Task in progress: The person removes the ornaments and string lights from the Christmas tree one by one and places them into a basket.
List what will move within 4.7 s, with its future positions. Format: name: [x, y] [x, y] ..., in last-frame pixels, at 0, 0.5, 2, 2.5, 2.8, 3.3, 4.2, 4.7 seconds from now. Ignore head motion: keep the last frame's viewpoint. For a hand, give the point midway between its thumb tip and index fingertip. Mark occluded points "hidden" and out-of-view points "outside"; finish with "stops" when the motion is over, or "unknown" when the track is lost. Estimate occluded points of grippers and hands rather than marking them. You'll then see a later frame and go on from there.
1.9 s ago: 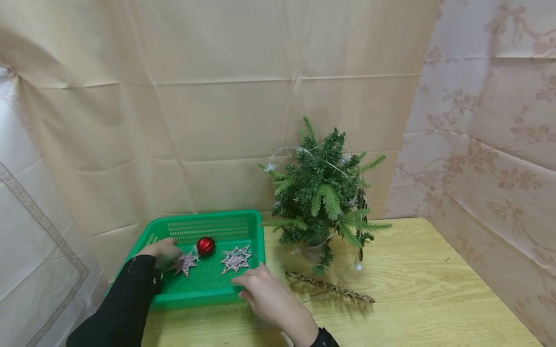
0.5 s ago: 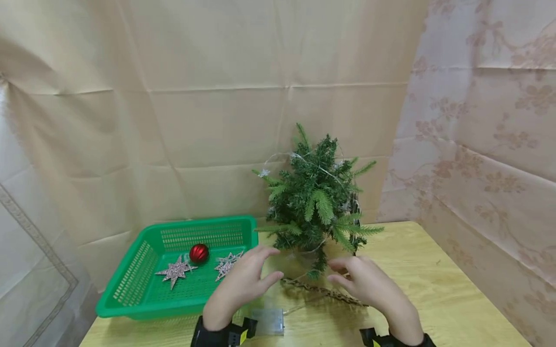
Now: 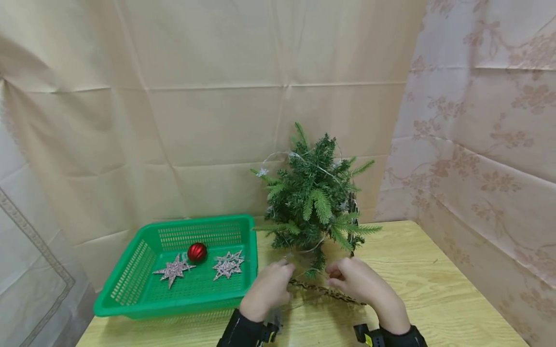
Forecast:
wooden Merry Christmas sign: [321, 290] [320, 289] [325, 289] [325, 293] [323, 292] [323, 293] [315, 293] [304, 290]
right hand: [325, 281] [326, 286] [329, 267] [327, 269] [326, 271] [324, 276] [315, 282] [308, 280]

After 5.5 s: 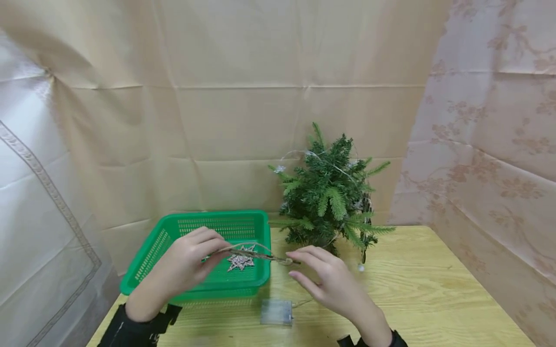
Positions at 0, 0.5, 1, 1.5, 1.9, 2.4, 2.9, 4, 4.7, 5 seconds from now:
wooden Merry Christmas sign: [248, 254] [230, 239] [223, 247] [215, 262] stops
left hand: [233, 254] [212, 242] [212, 241] [207, 253] [203, 260] [205, 261] [207, 251] [318, 235] [386, 248] [393, 240]
right hand: [289, 263] [257, 285] [251, 288] stops

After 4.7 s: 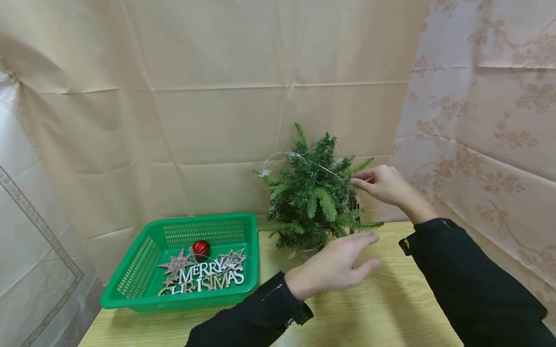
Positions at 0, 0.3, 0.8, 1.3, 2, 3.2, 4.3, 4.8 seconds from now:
wooden lettered star ornament: [357, 206] [357, 206] [358, 204] [357, 196] [369, 190] [380, 197] [383, 207] [388, 215]
left hand: [379, 245] [385, 236] [383, 222] [366, 201] [362, 190] [372, 186] [371, 194] [375, 201]
right hand: [352, 180] [353, 180] [356, 175] [362, 170] [369, 157] [390, 160] [392, 164] [387, 168]

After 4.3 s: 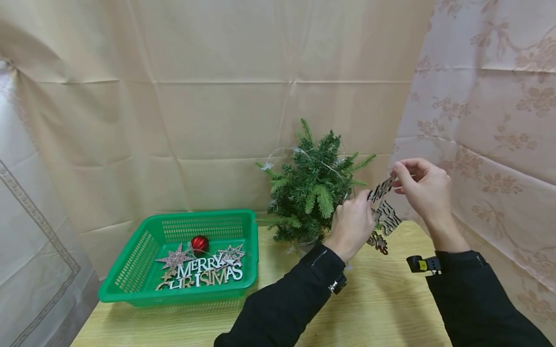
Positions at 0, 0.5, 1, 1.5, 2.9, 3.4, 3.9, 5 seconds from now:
wooden lettered star ornament: [381, 209] [385, 218] [378, 221] [380, 223] [387, 217] [388, 220] [391, 227] [401, 217]
dark wooden cutout ornament: [377, 242] [377, 242] [377, 242] [377, 242] [376, 246] [379, 248] [388, 246] [386, 254]
left hand: [371, 196] [375, 203] [382, 204] [377, 202] [390, 204] [392, 206] [392, 209] [404, 200]
right hand: [395, 166] [390, 171] [381, 177] [381, 185] [376, 230] [382, 227] [387, 227] [387, 232]

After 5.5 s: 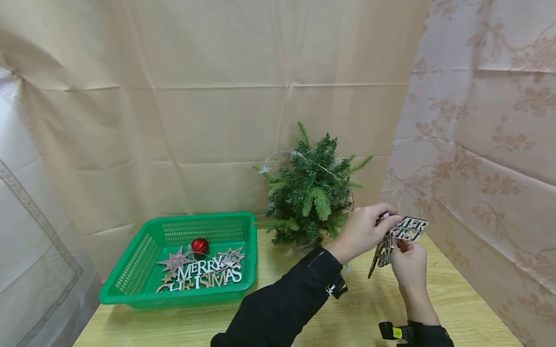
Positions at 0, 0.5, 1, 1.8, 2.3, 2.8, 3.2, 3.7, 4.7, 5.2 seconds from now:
wooden lettered star ornament: [397, 234] [393, 233] [376, 239] [213, 252] [201, 260] [199, 277] stops
left hand: [400, 215] [391, 212] [372, 222] [207, 239] [193, 246] [194, 261] [193, 260] [200, 252] [364, 273] [389, 271]
right hand: [390, 235] [386, 232] [383, 230] [370, 228] [367, 232] [368, 233] [371, 230] [379, 224] [383, 232] [375, 237]

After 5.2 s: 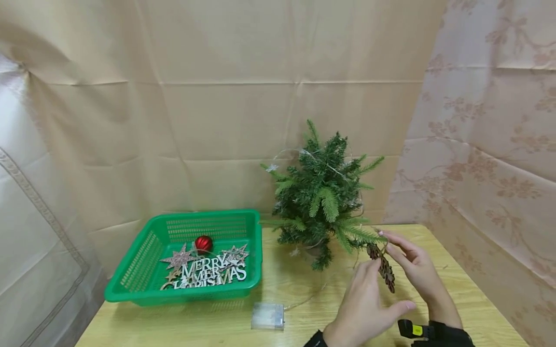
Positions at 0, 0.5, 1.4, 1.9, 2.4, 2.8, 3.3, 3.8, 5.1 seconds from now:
dark wooden cutout ornament: [382, 265] [380, 264] [379, 260] [382, 257] [380, 260] [381, 257] [382, 256] [382, 256] [386, 247]
left hand: [398, 278] [388, 275] [382, 269] [383, 266] [380, 263] [376, 263] [375, 262] [375, 261] [372, 255]
right hand: [385, 241] [381, 251] [387, 245] [393, 242] [391, 236] [390, 238] [395, 234] [390, 230] [403, 226]

